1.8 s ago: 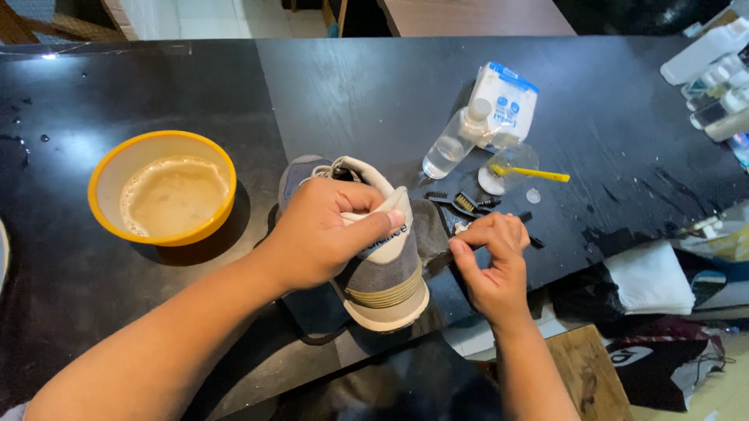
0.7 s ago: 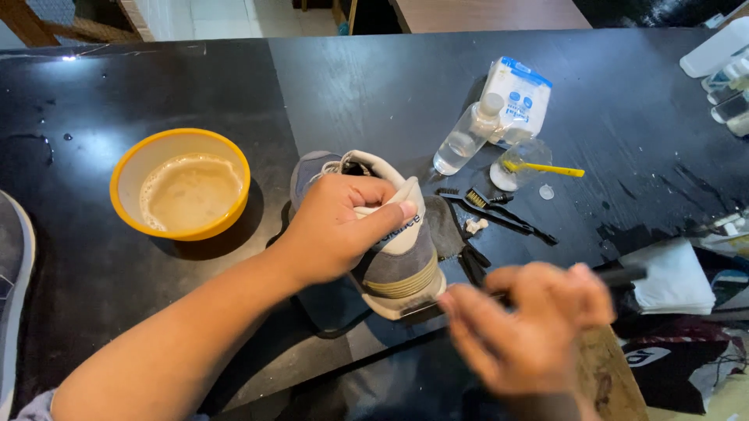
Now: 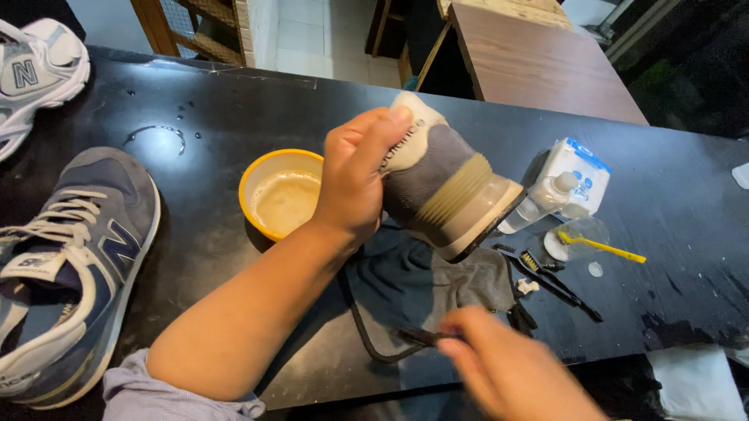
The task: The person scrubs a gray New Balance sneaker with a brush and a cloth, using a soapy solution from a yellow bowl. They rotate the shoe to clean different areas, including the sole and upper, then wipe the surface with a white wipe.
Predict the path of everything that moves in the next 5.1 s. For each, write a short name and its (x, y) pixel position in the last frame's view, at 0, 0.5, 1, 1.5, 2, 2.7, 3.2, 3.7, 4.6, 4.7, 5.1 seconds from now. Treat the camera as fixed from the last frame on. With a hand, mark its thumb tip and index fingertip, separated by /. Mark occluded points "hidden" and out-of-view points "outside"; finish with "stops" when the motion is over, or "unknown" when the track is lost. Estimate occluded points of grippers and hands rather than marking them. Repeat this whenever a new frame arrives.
gray New Balance sneaker: (442, 185) (433, 171) (472, 232) (477, 242) (475, 254) (473, 256) (468, 267) (482, 263) (490, 245) (493, 245) (493, 253)
black scrubbing brush: (431, 338) (294, 210) (396, 200) stops
gray cloth with black trim: (424, 287) (424, 287) (438, 309) (532, 287) (512, 316) (532, 317) (503, 281) (527, 296) (532, 294) (532, 293) (542, 302)
left hand: (405, 117)/(401, 152) (378, 114)/(377, 149) (475, 209)/(456, 227) (483, 217)/(453, 235) (485, 228)/(466, 244) (485, 224)/(466, 241) (472, 225)/(450, 242) (479, 241)/(463, 251) (491, 218)/(473, 242) stops
right hand: (448, 348)/(450, 335) (348, 244)/(355, 240) (494, 298)/(515, 296) (502, 312)/(509, 287) (509, 316)/(504, 295) (513, 348)/(499, 313) (489, 289)/(481, 277) (510, 323)/(510, 319) (472, 347)/(464, 325) (490, 354)/(476, 327) (578, 307)/(594, 300)

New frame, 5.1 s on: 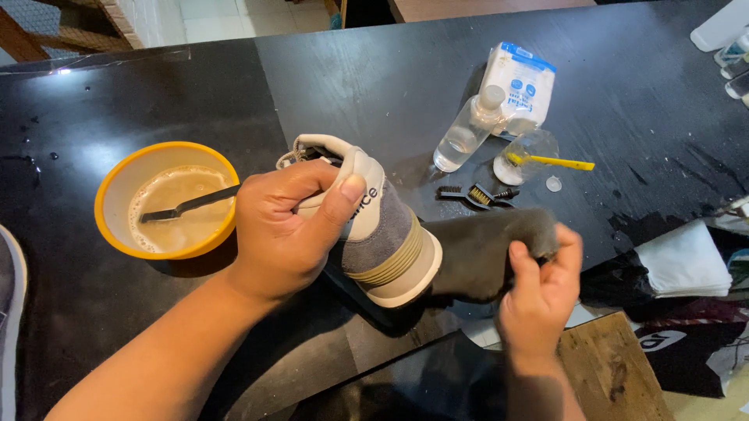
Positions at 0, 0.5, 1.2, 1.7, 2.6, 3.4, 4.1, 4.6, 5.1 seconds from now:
gray New Balance sneaker: (374, 228) (342, 208) (354, 220) (351, 222) (352, 221) (368, 242) (364, 228) (359, 234) (359, 234)
gray cloth with black trim: (468, 257) (456, 241) (461, 252) (439, 234) (395, 332) (416, 313) (429, 256) stops
left hand: (355, 183)/(349, 213) (290, 153)/(288, 192) (312, 186)/(313, 208) (310, 190)/(313, 206) (305, 203)/(314, 206) (332, 247)/(336, 240) (412, 329)/(392, 312) (371, 357)/(356, 320) (511, 279)/(517, 239)
right hand: (518, 247)/(533, 234) (370, 320)/(374, 282) (384, 219)/(389, 218) (405, 282)/(394, 265) (377, 247)/(384, 200) (381, 248)/(385, 207) (422, 299)/(414, 272) (449, 291)/(441, 275) (566, 218)/(578, 205)

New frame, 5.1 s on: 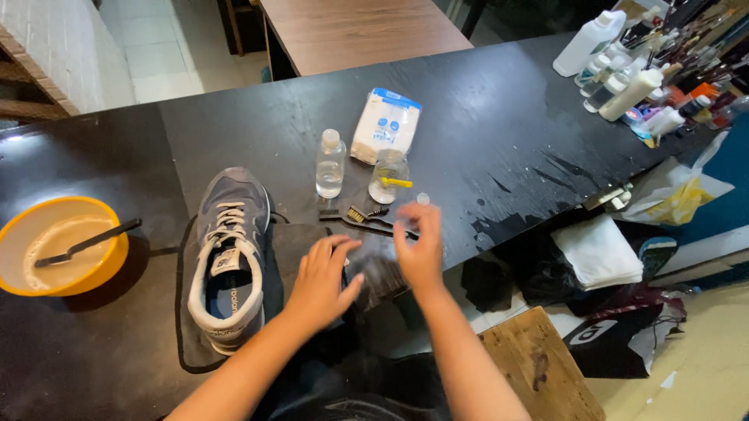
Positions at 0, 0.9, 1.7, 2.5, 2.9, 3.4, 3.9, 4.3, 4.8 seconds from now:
white and blue facial cotton pack: (386, 125) (389, 127) (420, 183) stops
clear plastic cup: (389, 177) (389, 177) (389, 177) (362, 191) (364, 200) (371, 186) stops
yellow toothbrush: (396, 182) (396, 182) (396, 182) (352, 207) (362, 208) (372, 182) (360, 183) stops
left hand: (358, 280)/(359, 247) (397, 239)/(398, 216) (403, 240)/(403, 217) (391, 251)/(385, 242) (342, 233)/(344, 217) (360, 179)/(372, 155) (361, 203)/(366, 154) (399, 236)/(411, 218) (404, 230)/(420, 204)
right hand: (393, 226)/(394, 215) (406, 182)/(393, 168) (442, 204)/(446, 188) (381, 210)/(364, 203) (375, 217)/(378, 214) (381, 207)/(382, 189) (437, 225)/(439, 206) (435, 239)/(426, 231) (417, 226)/(420, 225)

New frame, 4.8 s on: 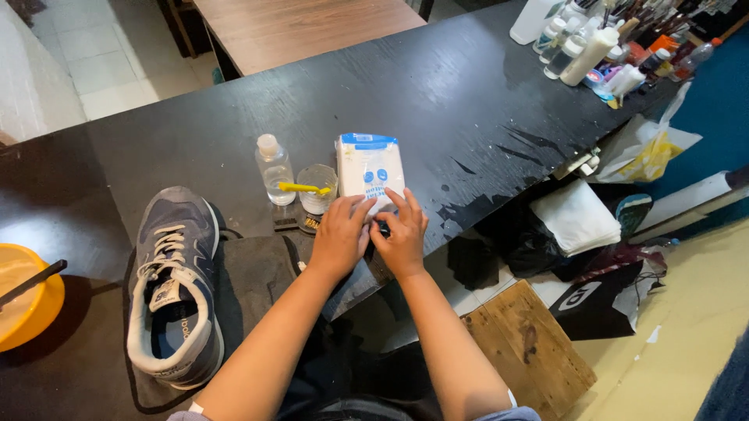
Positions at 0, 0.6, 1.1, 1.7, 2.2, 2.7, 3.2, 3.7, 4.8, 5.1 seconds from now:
white cotton pad: (377, 210) (382, 241) (364, 234) (366, 240) (364, 237) (364, 239) (366, 237) (367, 235) (394, 214) (381, 214)
left hand: (363, 229)/(374, 200) (364, 230)/(364, 229) (357, 240)/(349, 238) (367, 247)/(364, 247) (364, 248)/(360, 243) (362, 250)/(357, 247) (364, 246)/(358, 235) (365, 245)/(357, 231) (375, 221)/(379, 203) (367, 207)/(373, 191)
right hand: (376, 223)/(378, 222) (397, 243)/(404, 246) (369, 246)/(370, 245) (368, 248)/(374, 243) (369, 247)/(372, 246) (366, 248)/(373, 248) (365, 248)/(372, 248) (373, 244)/(375, 244) (396, 227)/(402, 230) (381, 228)/(384, 227)

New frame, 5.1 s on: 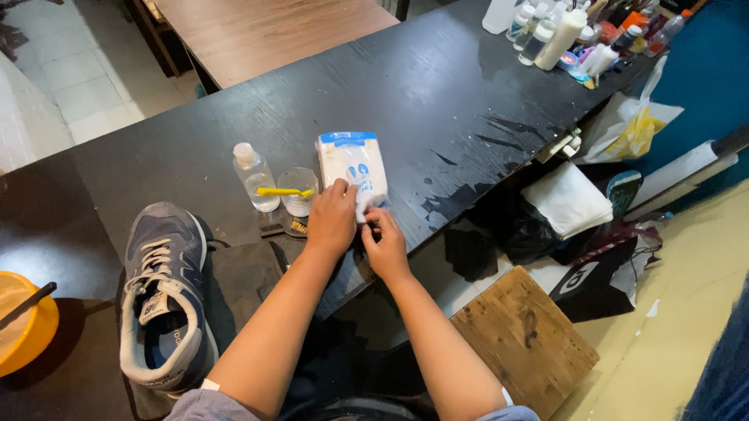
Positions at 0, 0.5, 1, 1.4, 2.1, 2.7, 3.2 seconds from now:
white and blue facial cotton pack: (353, 170) (341, 174) (335, 178) stops
clear bottle with white cap: (255, 178) (255, 178) (255, 178) (255, 178) (255, 178) (251, 174) (195, 153)
white cotton pad: (364, 210) (360, 202) (328, 232) (301, 248) (225, 143) (221, 148) (142, 123)
left hand: (350, 204)/(354, 188) (354, 211)/(360, 200) (325, 236)/(329, 235) (276, 268)/(289, 265) (232, 236)/(223, 198) (260, 188)/(242, 156) (213, 175)/(186, 146)
right hand: (365, 224)/(367, 223) (363, 231)/(369, 206) (358, 228)/(355, 211) (297, 257)/(308, 228) (235, 148)/(227, 145) (232, 153)/(232, 155) (166, 155)/(145, 127)

